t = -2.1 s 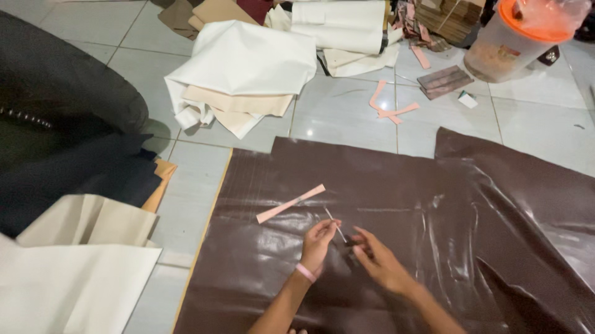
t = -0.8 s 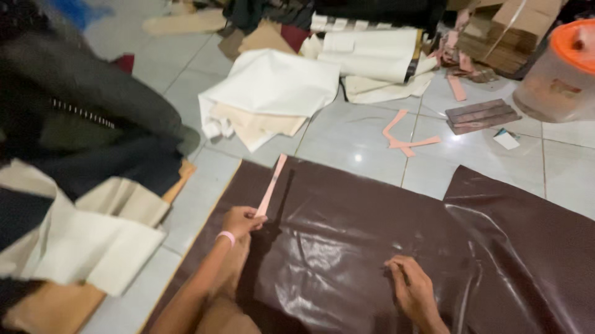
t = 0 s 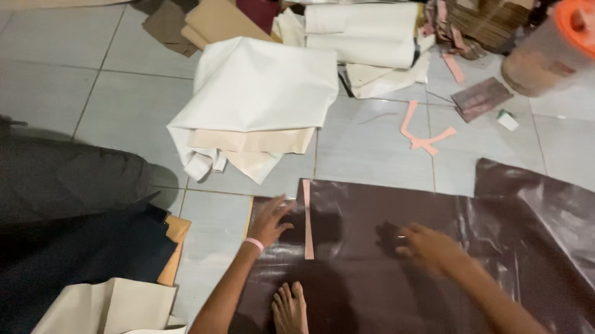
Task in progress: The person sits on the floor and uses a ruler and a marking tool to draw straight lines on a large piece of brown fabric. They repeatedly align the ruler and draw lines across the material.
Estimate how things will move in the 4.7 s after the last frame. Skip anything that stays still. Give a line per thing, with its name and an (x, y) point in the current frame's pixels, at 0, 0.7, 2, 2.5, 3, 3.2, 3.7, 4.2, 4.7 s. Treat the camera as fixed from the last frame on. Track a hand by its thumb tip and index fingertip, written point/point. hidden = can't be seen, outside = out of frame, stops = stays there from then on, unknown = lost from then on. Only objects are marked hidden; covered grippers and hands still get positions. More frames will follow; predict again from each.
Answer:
pink strip template (ruler): (308, 219) (298, 210) stops
thin silver marking pen: (402, 238) hidden hidden hidden hidden (304, 192) (301, 183) (298, 174) hidden
left hand: (293, 229)/(294, 201) (293, 234)/(292, 197) (294, 235)/(294, 198) (295, 237)/(294, 199) (302, 227)/(300, 209) (302, 228)/(302, 214) (298, 222)/(292, 236) (308, 228)/(308, 219) (298, 236)/(298, 193)
right hand: (398, 249)/(400, 231) (301, 245)/(305, 220) (299, 247)/(303, 222) (298, 248)/(302, 223) (313, 223)/(320, 203) (316, 207)/(310, 201) (294, 235)/(291, 241) (306, 179)/(299, 174) (317, 195)/(304, 180)

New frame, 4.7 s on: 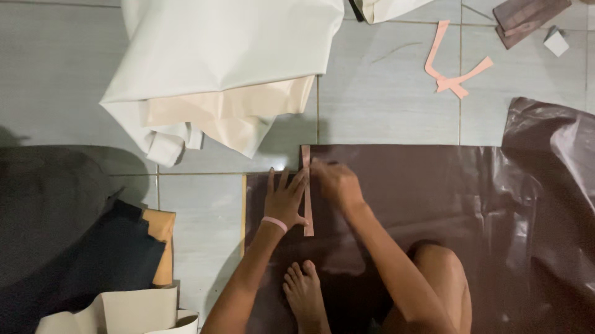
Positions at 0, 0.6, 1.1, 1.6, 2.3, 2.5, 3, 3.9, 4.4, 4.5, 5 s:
pink strip template (ruler): (307, 190) (308, 187) (309, 188) (316, 186) (318, 188) (318, 185) (317, 188) (315, 183) (313, 183) (312, 183) (318, 169)
thin silver marking pen: hidden hidden (319, 182) hidden hidden hidden hidden hidden hidden hidden (319, 139)
left hand: (306, 226)/(305, 175) (309, 223)/(305, 171) (309, 223)/(304, 171) (309, 216)/(307, 168) (316, 219)/(314, 169) (317, 218)/(313, 168) (316, 221)/(313, 170) (325, 203)/(312, 206) (325, 206)/(312, 202) (326, 207)/(313, 201) (329, 193)/(327, 181)
right hand: (330, 181)/(315, 164) (331, 250)/(322, 234) (330, 188)/(321, 179) (330, 224)/(333, 199) (324, 235)/(325, 203) (324, 234)/(324, 202) (323, 236)/(324, 204) (319, 222)/(311, 217) (320, 220)/(312, 222) (318, 223)/(312, 225) (335, 144)/(324, 137)

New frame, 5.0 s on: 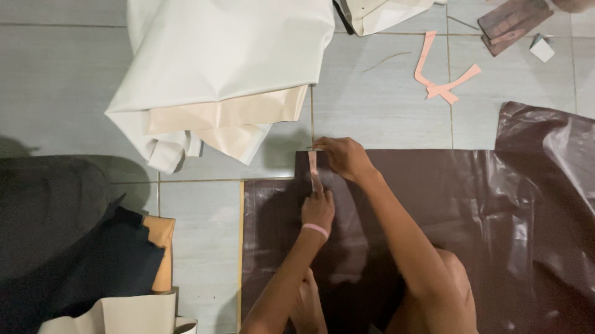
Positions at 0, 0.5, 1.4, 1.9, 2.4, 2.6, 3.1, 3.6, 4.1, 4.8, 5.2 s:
pink strip template (ruler): (314, 178) (313, 188) (311, 192) (303, 235) (342, 266) (347, 266) (339, 253) (347, 231) (343, 222) (330, 203) (335, 207)
left hand: (325, 201)/(323, 190) (313, 223)/(308, 178) (310, 229)/(308, 174) (335, 235)/(324, 222) (327, 267)/(320, 260) (287, 320)/(282, 312) (305, 325)/(298, 312) (269, 253)/(257, 236) (249, 178)/(232, 158) (255, 201)/(230, 181) (298, 262)/(278, 243)
right hand: (329, 152)/(318, 145) (334, 240)/(325, 225) (333, 191)/(325, 181) (387, 234)/(377, 229) (326, 285)/(355, 252) (332, 294)/(356, 261) (330, 274)/(348, 247) (344, 261)/(350, 240) (346, 255)/(349, 229) (334, 249)/(338, 214) (337, 249)/(339, 218)

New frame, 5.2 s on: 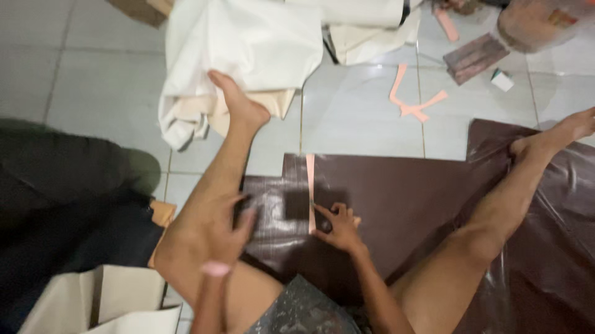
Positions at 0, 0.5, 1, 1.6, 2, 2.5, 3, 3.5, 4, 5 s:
pink strip template (ruler): (311, 194) (309, 190) (308, 186) (307, 187) (304, 181) (300, 183) (297, 183) (301, 190) (302, 189) (308, 189)
thin silver marking pen: hidden hidden hidden hidden hidden hidden hidden (307, 229) (308, 198) hidden
left hand: (255, 207)/(239, 187) (304, 216)/(304, 176) (304, 216)/(305, 176) (304, 221)/(305, 176) (335, 203)/(324, 186) (213, 65)/(232, 61) (300, 203)/(296, 162) (301, 226)/(297, 187) (302, 226)/(299, 184) (305, 220)/(306, 177)
right hand: (311, 232)/(316, 204) (310, 229)/(314, 202) (310, 227)/(312, 200) (308, 227)/(312, 201) (315, 189)/(313, 180) (306, 209)/(300, 205) (315, 157)/(310, 152) (321, 235)/(310, 230) (321, 205)/(315, 198) (312, 229)/(313, 202)

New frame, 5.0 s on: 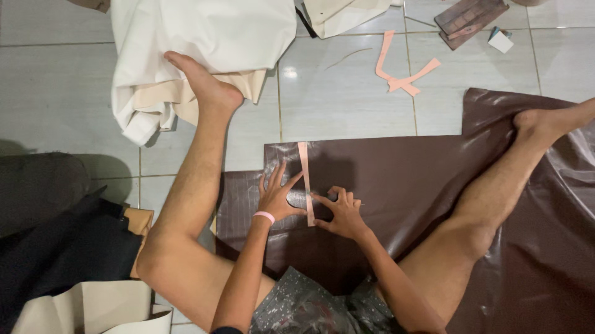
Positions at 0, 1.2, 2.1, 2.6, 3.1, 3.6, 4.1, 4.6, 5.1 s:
pink strip template (ruler): (307, 184) (306, 181) (312, 169) (315, 180) (314, 180) (326, 186) (324, 182) (324, 183) (320, 178)
thin silver marking pen: hidden hidden (306, 137) (325, 228) (325, 193) hidden hidden hidden hidden
left hand: (308, 216)/(303, 172) (295, 198)/(320, 182) (327, 194)/(323, 177) (318, 214)/(311, 176) (319, 216)/(312, 175) (329, 220)/(325, 174) (325, 214)/(319, 170) (326, 216)/(322, 170) (318, 188)/(334, 176)
right hand: (316, 224)/(314, 197) (322, 188)/(324, 167) (316, 140)/(312, 137) (341, 233)/(327, 221) (338, 203)/(329, 196) (339, 215)/(340, 193) (331, 222)/(331, 194) (330, 224)/(330, 196) (344, 182)/(337, 172)

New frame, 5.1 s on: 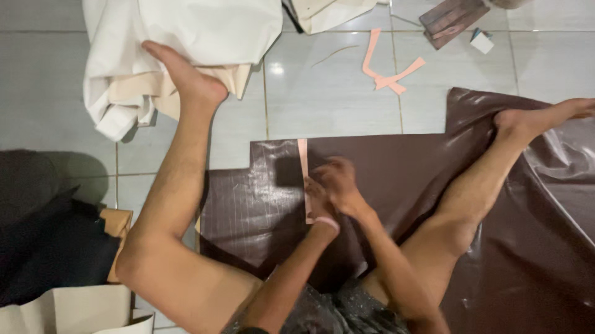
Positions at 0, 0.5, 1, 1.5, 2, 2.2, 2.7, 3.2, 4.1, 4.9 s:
pink strip template (ruler): (306, 181) (307, 179) (309, 175) (311, 181) (310, 186) (312, 186) (323, 191) (321, 186) (319, 178) (318, 180)
thin silver marking pen: hidden hidden (316, 143) (322, 226) (317, 193) (325, 192) hidden hidden hidden hidden
left hand: (304, 192)/(320, 178) (314, 198)/(324, 185) (318, 202)/(316, 184) (313, 218)/(308, 173) (314, 222)/(308, 176) (318, 225)/(311, 176) (321, 221)/(315, 177) (321, 218)/(317, 175) (323, 208)/(320, 182) (324, 212)/(331, 192)
right hand: (329, 186)/(323, 175) (315, 202)/(315, 201) (320, 143)/(314, 140) (336, 236)/(323, 228) (329, 199)/(324, 192) (338, 199)/(333, 193) (330, 231)/(329, 199) (327, 227)/(326, 196) (333, 206)/(337, 181) (323, 203)/(316, 199)

